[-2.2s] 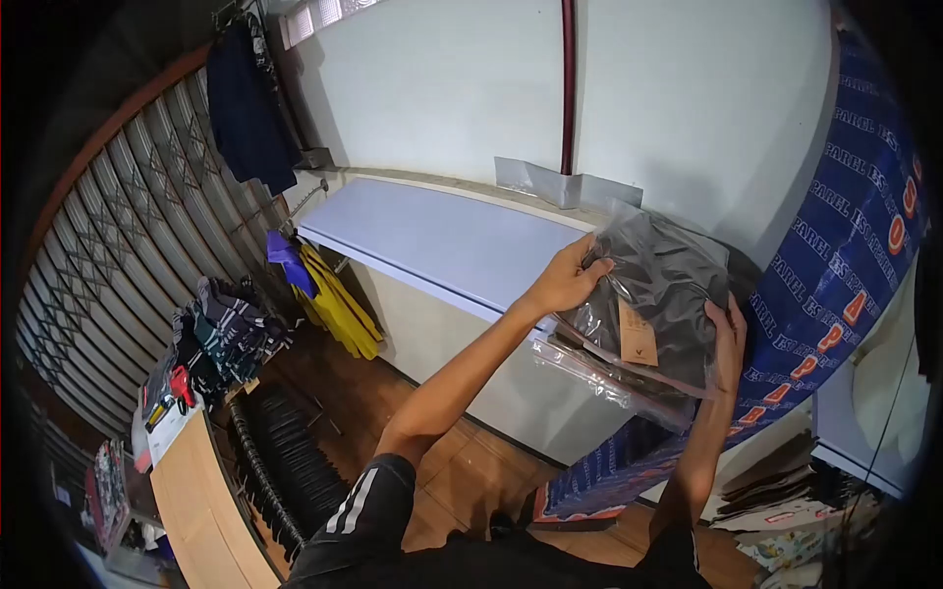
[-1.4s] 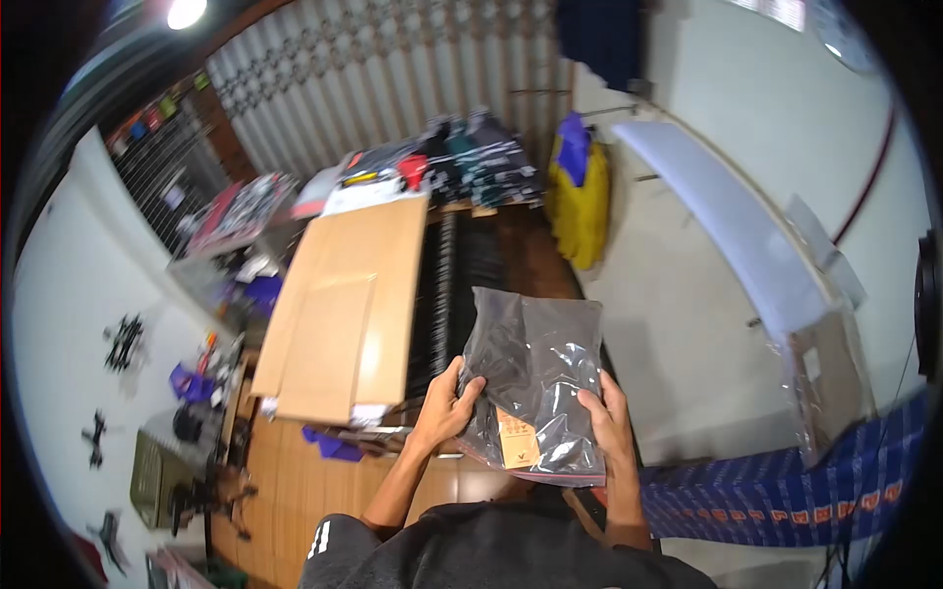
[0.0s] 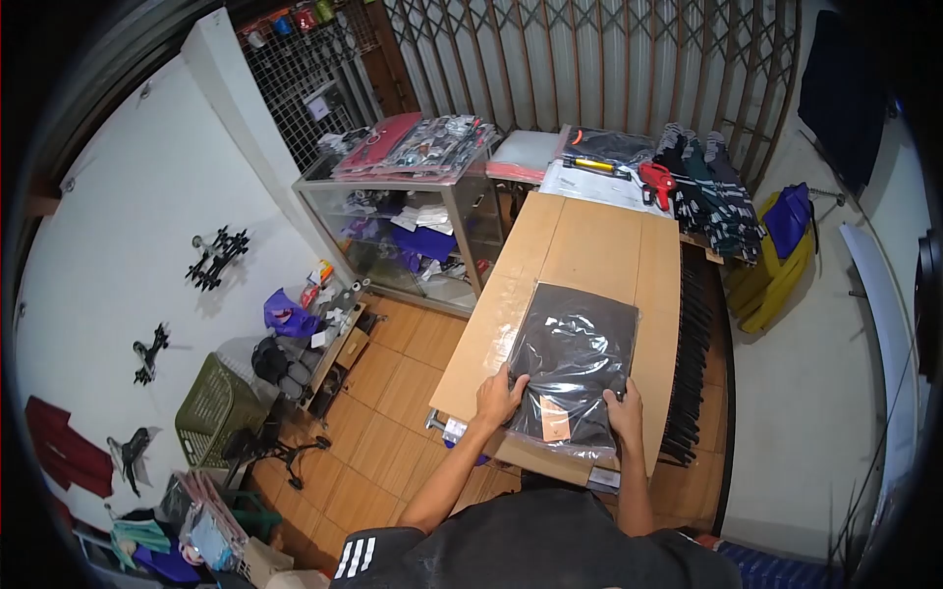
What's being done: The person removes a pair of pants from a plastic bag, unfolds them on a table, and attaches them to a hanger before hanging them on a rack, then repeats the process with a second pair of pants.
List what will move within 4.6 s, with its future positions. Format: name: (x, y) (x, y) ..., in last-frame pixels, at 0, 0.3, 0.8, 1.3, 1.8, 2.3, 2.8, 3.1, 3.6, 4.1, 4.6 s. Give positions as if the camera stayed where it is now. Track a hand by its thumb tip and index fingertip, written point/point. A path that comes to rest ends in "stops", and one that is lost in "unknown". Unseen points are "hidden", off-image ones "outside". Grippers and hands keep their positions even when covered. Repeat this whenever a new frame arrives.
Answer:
dark brown pants with tag: (572, 364) (577, 329) stops
clear plastic zip bag: (570, 371) (574, 335) (573, 336) (569, 340) (566, 345) stops
left hand: (527, 377)/(509, 370) (533, 339)/(516, 339) (531, 346)/(514, 329) (567, 419)/(572, 406) (582, 417)/(585, 408) (583, 417)/(587, 411) (590, 413)/(588, 412) (587, 401)/(586, 399) (563, 400)/(565, 391) (545, 403)/(549, 394) (515, 399)/(518, 389)
right hand: (608, 392)/(617, 381) (608, 357)/(622, 346) (606, 388)/(621, 380) (601, 420)/(596, 421) (596, 417)/(592, 419) (595, 420)/(590, 424) (601, 419)/(598, 423) (599, 421)/(593, 428) (585, 419)/(584, 422) (562, 417)/(566, 421) (554, 418)/(556, 425)

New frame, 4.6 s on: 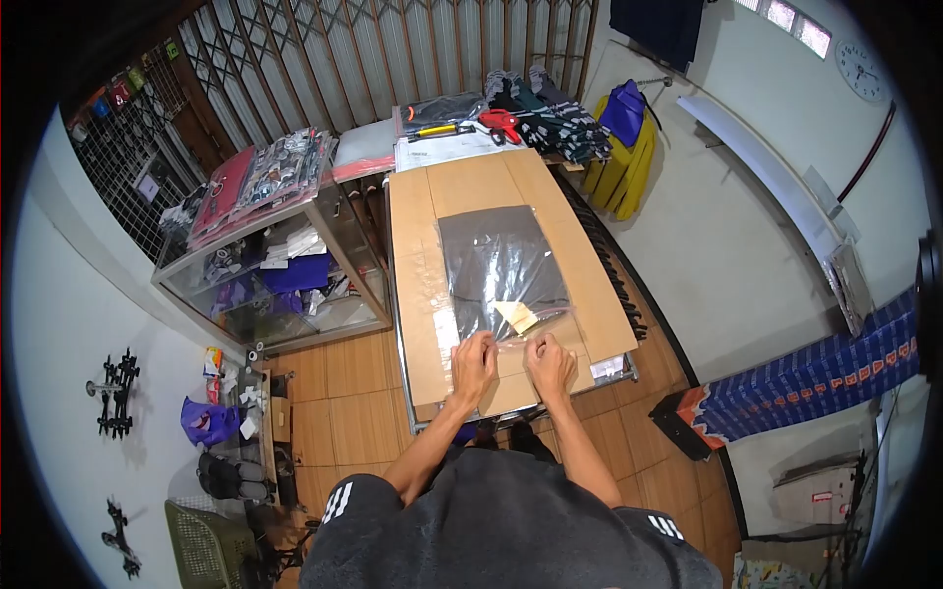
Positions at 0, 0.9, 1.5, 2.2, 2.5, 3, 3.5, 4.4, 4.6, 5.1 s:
dark brown pants with tag: (502, 269) (502, 269) (502, 269) (506, 272) (511, 299) (513, 320) (511, 322) (508, 316) (523, 308) (523, 308)
clear plastic zip bag: (504, 275) (506, 272) (502, 276) (503, 274) (501, 280) (493, 290) (490, 277) (441, 117) (332, 160) (270, 498)
left hand: (493, 347)/(491, 336) (489, 309)/(482, 298) (477, 237)/(455, 219) (480, 227)/(451, 221) (480, 227)/(453, 223) (439, 225)/(424, 229) (435, 195)/(433, 204) (371, 59)/(379, 63) (220, 167)/(237, 166) (161, 493)/(169, 486)
right hand: (535, 344)/(539, 349) (528, 345)/(532, 337) (523, 332)/(517, 313) (544, 321)/(538, 303) (556, 359)/(550, 337) (561, 376)/(554, 358) (561, 374)/(560, 363) (558, 394)/(552, 353) (532, 361)/(531, 328) (324, 450)/(321, 443)

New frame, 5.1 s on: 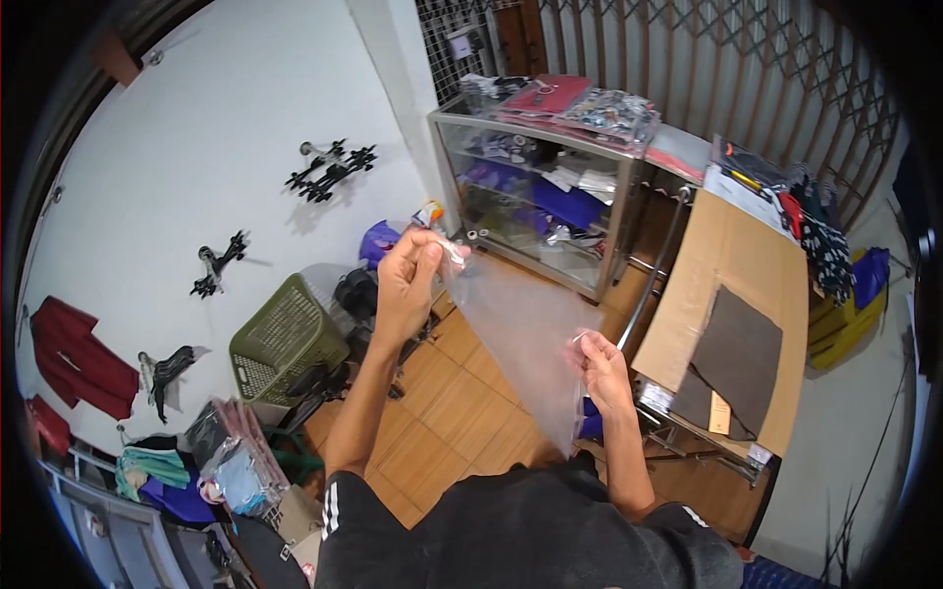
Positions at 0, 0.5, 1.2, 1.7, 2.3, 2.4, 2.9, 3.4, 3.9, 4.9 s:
clear plastic zip bag: (523, 336) (471, 291) (552, 205) (629, 166) (693, 135) (698, 134) (686, 152) (682, 147) (687, 138) (681, 149)
left hand: (435, 244)/(449, 247) (400, 210)/(406, 214) (501, 159)/(504, 162) (605, 120)/(608, 124) (677, 88)/(679, 93) (682, 87)/(683, 92) (673, 96)/(674, 99) (664, 106)/(660, 106) (669, 150)/(674, 152) (637, 125)/(652, 128)
right hand: (585, 339)/(577, 333) (566, 259)/(561, 265) (620, 177)/(614, 182) (690, 153)/(687, 154) (738, 119)/(738, 122) (741, 116)/(741, 118) (698, 131)/(706, 127) (678, 153)/(685, 149) (680, 152)/(688, 152) (640, 203)/(648, 206)

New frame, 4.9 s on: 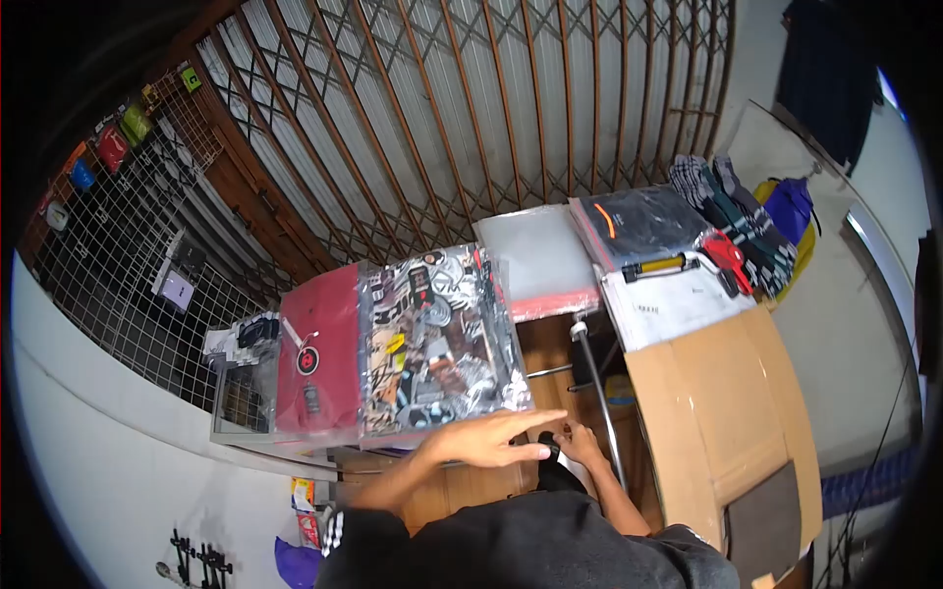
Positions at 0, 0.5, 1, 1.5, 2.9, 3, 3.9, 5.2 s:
dark brown pants with tag: (763, 523) (763, 523) (763, 523) (763, 523) (751, 529) (750, 532) (735, 493) (762, 498)
left hand: (545, 455)/(562, 412) (472, 550)/(475, 534) outside outside (779, 581)/(759, 575) (786, 575)/(765, 572) (769, 510)/(745, 505) (788, 579)/(789, 574)
right hand: (557, 437)/(564, 423) (549, 552)/(561, 540) outside outside (817, 536)/(817, 524) (814, 529)/(814, 516) (792, 536)/(803, 507) (820, 525)/(817, 513)

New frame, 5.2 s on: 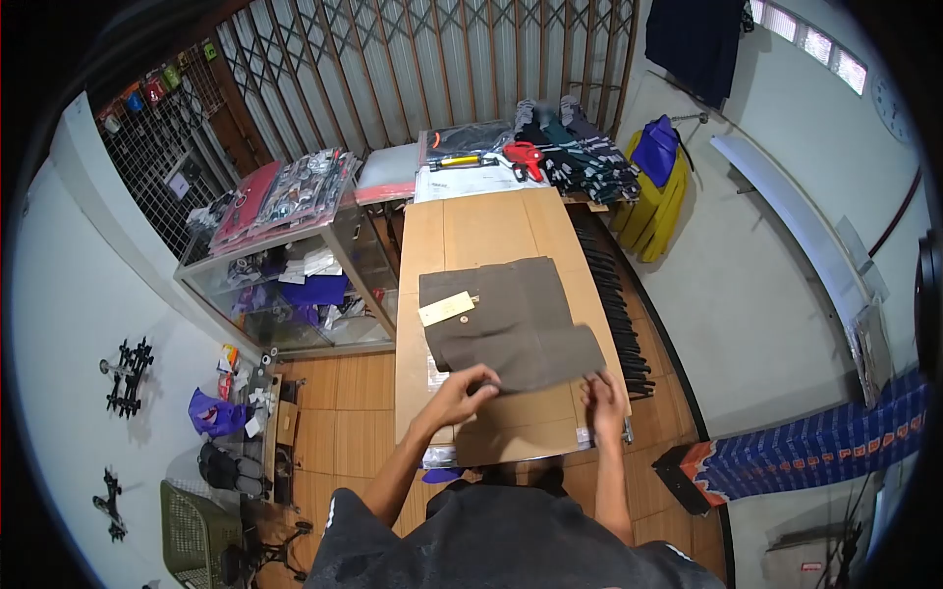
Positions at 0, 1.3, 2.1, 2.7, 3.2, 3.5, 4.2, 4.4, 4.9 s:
dark brown pants with tag: (508, 324) (516, 361) (527, 417) (524, 421) (512, 358) stops
left hand: (495, 389)/(496, 383) (505, 273)/(494, 266) (542, 565)/(540, 558) (546, 575)/(547, 565) (467, 579)/(467, 576) outside outside outside (220, 518)/(230, 518)
right hand: (598, 381)/(599, 370) (511, 430)/(534, 395) (579, 543)/(570, 544) (582, 562)/(578, 560) (592, 569)/(588, 569) (569, 587)/(570, 588) (400, 542)/(402, 542) (377, 528)/(382, 529) (288, 460)/(292, 460)

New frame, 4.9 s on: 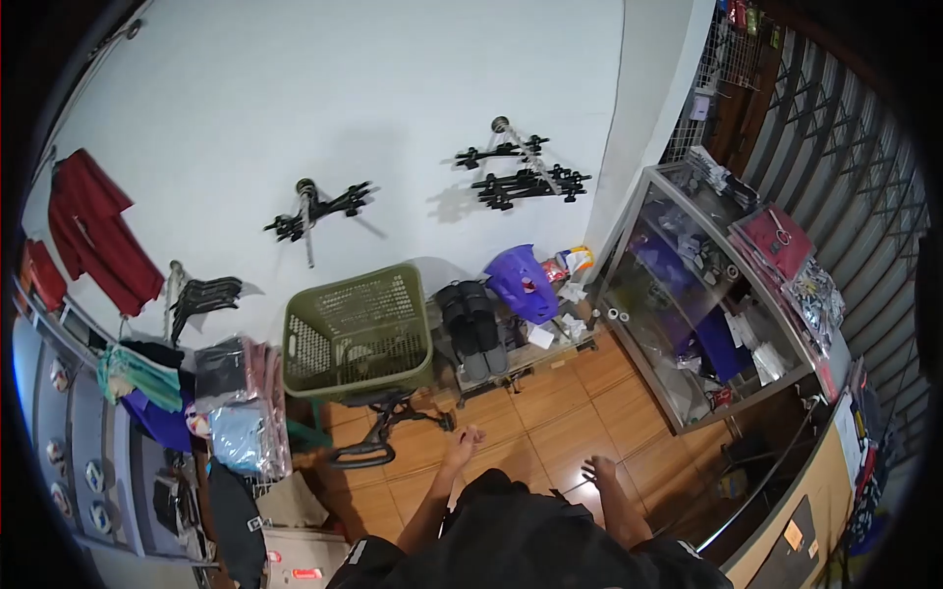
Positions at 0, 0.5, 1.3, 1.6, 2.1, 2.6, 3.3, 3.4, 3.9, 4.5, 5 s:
black clip hanger: (533, 190) (533, 190) (535, 188) (570, 225) (654, 420) outside outside outside outside (817, 531) (819, 526)
left hand: (471, 421)/(479, 430) (485, 247)/(487, 249) (484, 194)/(489, 197) (519, 218)/(522, 224) (626, 372)/(624, 376) (647, 565)/(650, 564) outside outside (771, 569)/(770, 558) (807, 521)/(809, 501) (811, 517)/(812, 494)
right hand: (593, 457)/(590, 456) (585, 262)/(582, 267) (569, 190)/(563, 192) (598, 225)/(593, 226) (667, 444)/(660, 446) outside outside outside unknown

